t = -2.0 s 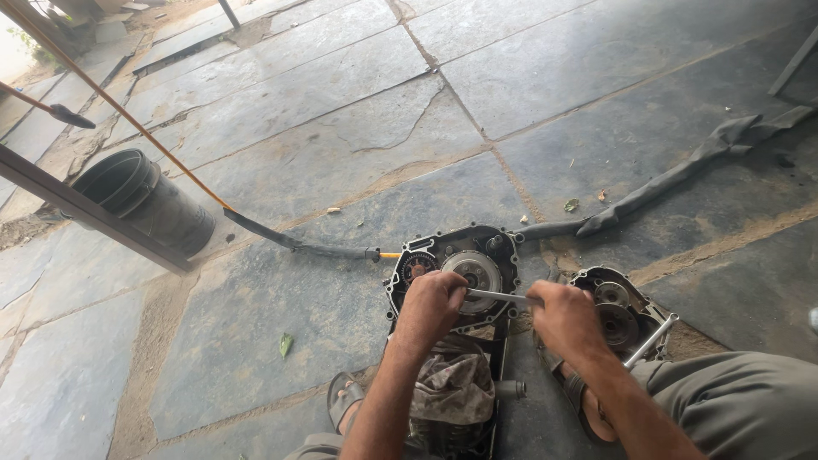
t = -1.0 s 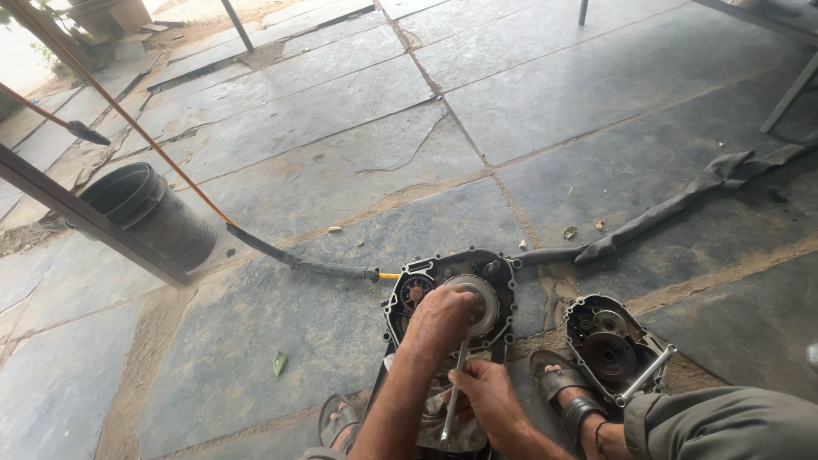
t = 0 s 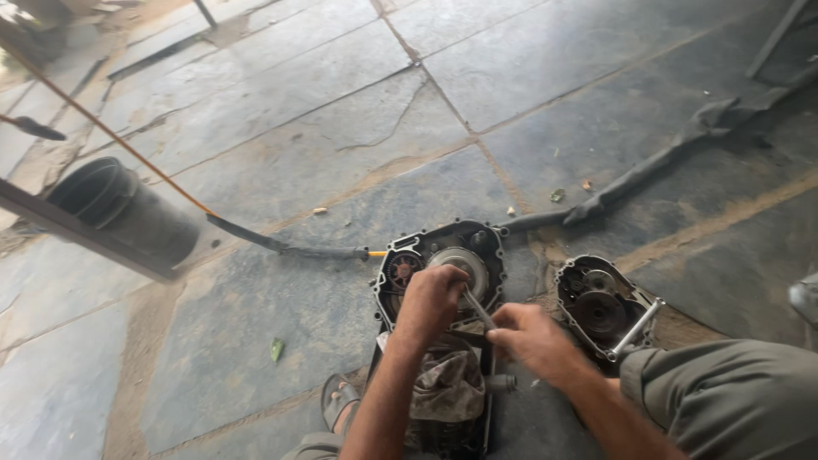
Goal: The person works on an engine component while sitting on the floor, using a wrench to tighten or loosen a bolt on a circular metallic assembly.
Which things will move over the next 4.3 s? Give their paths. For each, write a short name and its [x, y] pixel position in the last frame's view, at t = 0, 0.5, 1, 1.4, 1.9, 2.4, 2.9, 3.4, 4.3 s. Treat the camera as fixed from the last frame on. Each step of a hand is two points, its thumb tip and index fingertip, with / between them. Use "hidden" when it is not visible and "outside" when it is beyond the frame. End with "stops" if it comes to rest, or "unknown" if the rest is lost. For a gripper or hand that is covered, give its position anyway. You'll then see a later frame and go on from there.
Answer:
long silver ring wrench: [493, 327] [452, 357] [454, 354] [532, 269] [516, 298] [509, 300] [500, 313] [499, 329] [521, 253]
right hand: [494, 332]/[492, 331] [456, 337]/[448, 340] [450, 330]/[448, 336] [519, 276]/[523, 277] [510, 305]/[518, 307] [504, 309]/[512, 308] [494, 318]/[500, 322] [494, 332]/[498, 342] [525, 255]/[520, 257]

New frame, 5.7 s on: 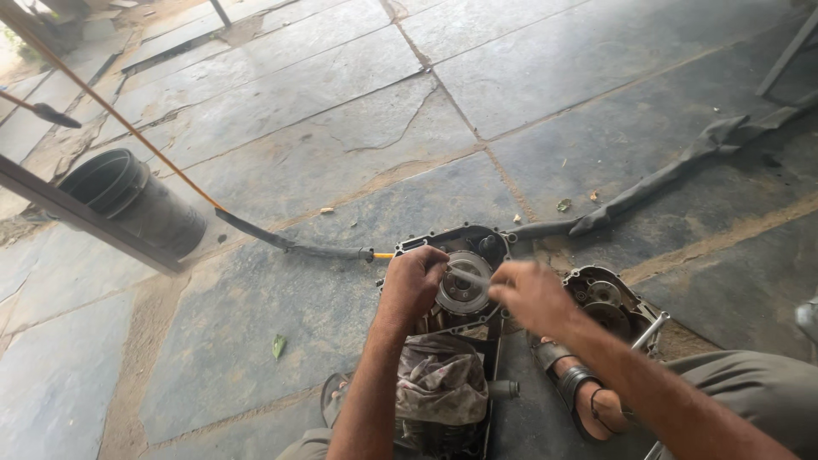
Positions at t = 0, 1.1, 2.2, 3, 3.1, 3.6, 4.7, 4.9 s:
long silver ring wrench: [498, 286] [504, 268] [498, 312] [475, 362] [471, 357] [511, 315] [480, 353] [461, 362]
left hand: [443, 261]/[445, 257] [446, 276]/[445, 274] [449, 289]/[449, 291] [462, 292]/[464, 288] [463, 292]/[466, 289] [461, 298]/[465, 296] [474, 281]/[465, 283] [471, 286]/[465, 285]
right hand: [490, 291]/[493, 291] [492, 284]/[502, 284] [487, 320]/[497, 322] [467, 351]/[463, 356] [465, 350]/[461, 355] [498, 329]/[504, 325] [479, 346]/[473, 348] [460, 344]/[454, 350]

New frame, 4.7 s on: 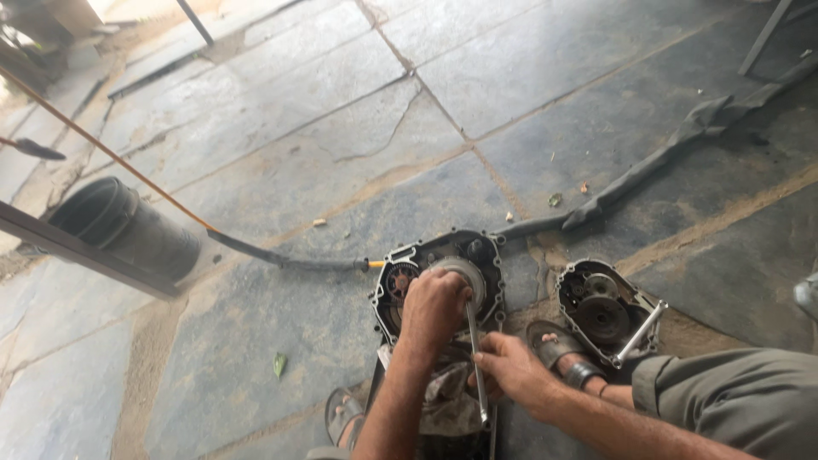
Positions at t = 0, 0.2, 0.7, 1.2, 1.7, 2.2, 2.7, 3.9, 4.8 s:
long silver ring wrench: [477, 360] [459, 370] [471, 364] [520, 284] [493, 338] [478, 343] [514, 263] [485, 322] [438, 352]
left hand: [467, 288]/[458, 289] [464, 292]/[459, 292] [458, 289]/[460, 289] [468, 297]/[465, 296] [453, 275]/[451, 270] [461, 281]/[456, 278] [450, 275]/[453, 272] [449, 276]/[444, 279] [440, 283]/[445, 282]
right hand: [477, 353]/[471, 355] [457, 352]/[451, 358] [468, 348]/[464, 356] [520, 266]/[526, 268] [480, 316]/[474, 327] [467, 316]/[462, 328] [486, 277]/[497, 269] [473, 321]/[475, 331] [436, 342]/[431, 346]

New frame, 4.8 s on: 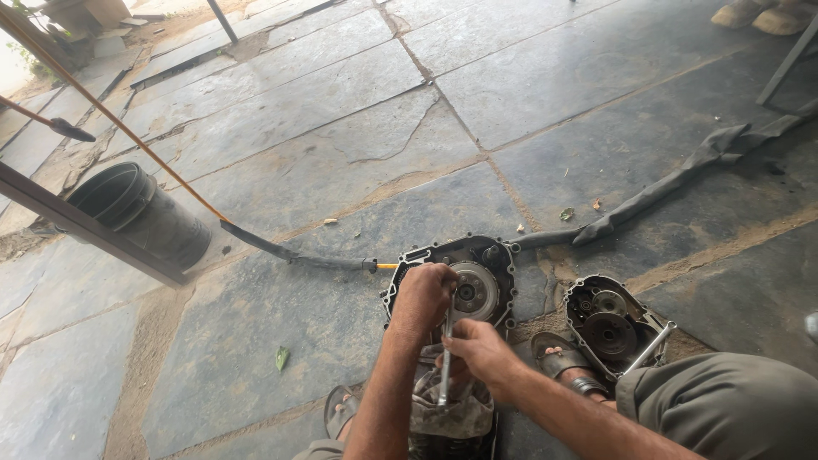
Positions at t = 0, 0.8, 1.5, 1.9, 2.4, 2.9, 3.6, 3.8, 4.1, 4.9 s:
long silver ring wrench: [447, 346] [506, 280] [432, 362] [513, 298] [507, 322] [472, 364] [483, 363] [524, 293] [522, 311] [477, 359]
left hand: [453, 279]/[457, 279] [450, 282]/[453, 281] [450, 290]/[458, 289] [454, 293]/[457, 294] [457, 293]/[461, 292] [467, 295]/[471, 285] [466, 295]/[469, 293] [472, 302]/[472, 291] [472, 291]/[471, 289] [466, 295]/[469, 293]
right hand: [446, 337]/[441, 341] [509, 284]/[510, 287] [441, 341]/[430, 352] [502, 311]/[510, 308] [504, 329]/[505, 328] [464, 346]/[458, 351] [472, 346]/[471, 355] [515, 306]/[517, 305] [517, 316]/[518, 315] [471, 333]/[466, 346]

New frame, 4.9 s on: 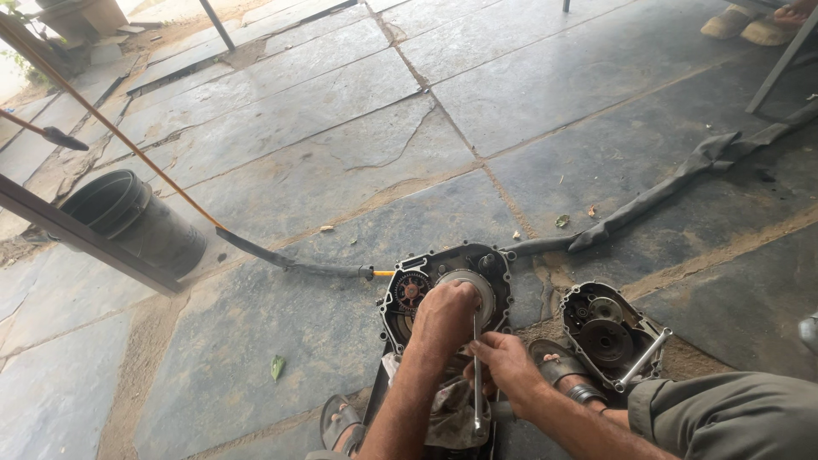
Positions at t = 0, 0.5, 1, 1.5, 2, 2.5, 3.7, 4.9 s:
long silver ring wrench: [477, 368] [463, 369] [542, 284] [495, 345] [465, 359] [450, 354] [463, 345] [474, 348]
left hand: [466, 303]/[469, 301] [471, 297]/[467, 302] [478, 301]/[471, 300] [465, 280]/[462, 275] [475, 274]/[473, 276] [470, 283]/[471, 280] [456, 276]/[459, 273] [451, 286]/[455, 281]
right hand: [471, 342]/[465, 355] [470, 339]/[464, 354] [517, 297]/[521, 285] [482, 321]/[481, 329] [460, 324]/[452, 339] [458, 313]/[447, 331] [460, 335]/[457, 334] [466, 342]/[463, 344]

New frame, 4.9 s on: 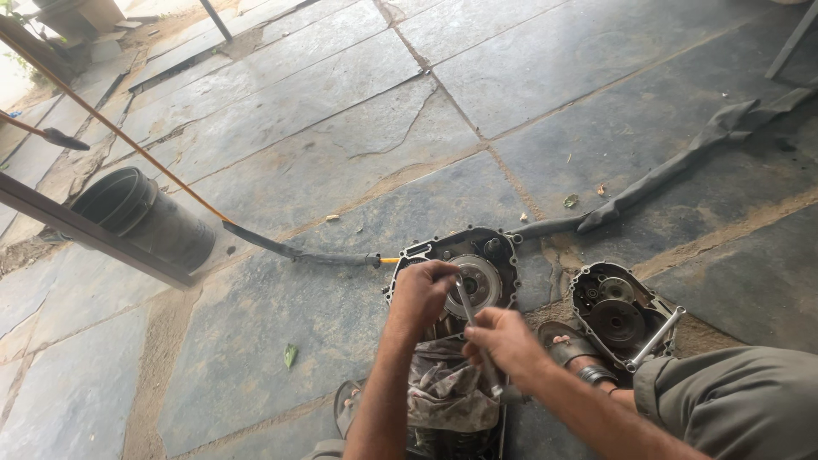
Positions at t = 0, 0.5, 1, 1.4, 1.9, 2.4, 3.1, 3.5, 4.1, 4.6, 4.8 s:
long silver ring wrench: [477, 335] [438, 341] [502, 303] [499, 318] [441, 349] [515, 299] [457, 365] [522, 313] [502, 350] [533, 282] [532, 280]
left hand: [451, 273]/[455, 268] [450, 281]/[457, 274] [449, 281]/[453, 278] [447, 287]/[451, 281] [456, 286]/[458, 286] [457, 293]/[459, 287] [470, 293]/[478, 294] [473, 295]/[476, 289] [481, 287]/[484, 269] [477, 288]/[481, 270] [473, 279]/[475, 259]
right hand: [469, 329]/[466, 331] [433, 324]/[422, 336] [486, 314]/[491, 315] [492, 319]/[492, 329] [443, 336]/[429, 345] [502, 307]/[509, 304] [460, 343]/[451, 348] [504, 322]/[509, 323] [492, 330]/[487, 337] [517, 302]/[525, 299] [515, 289]/[522, 281]

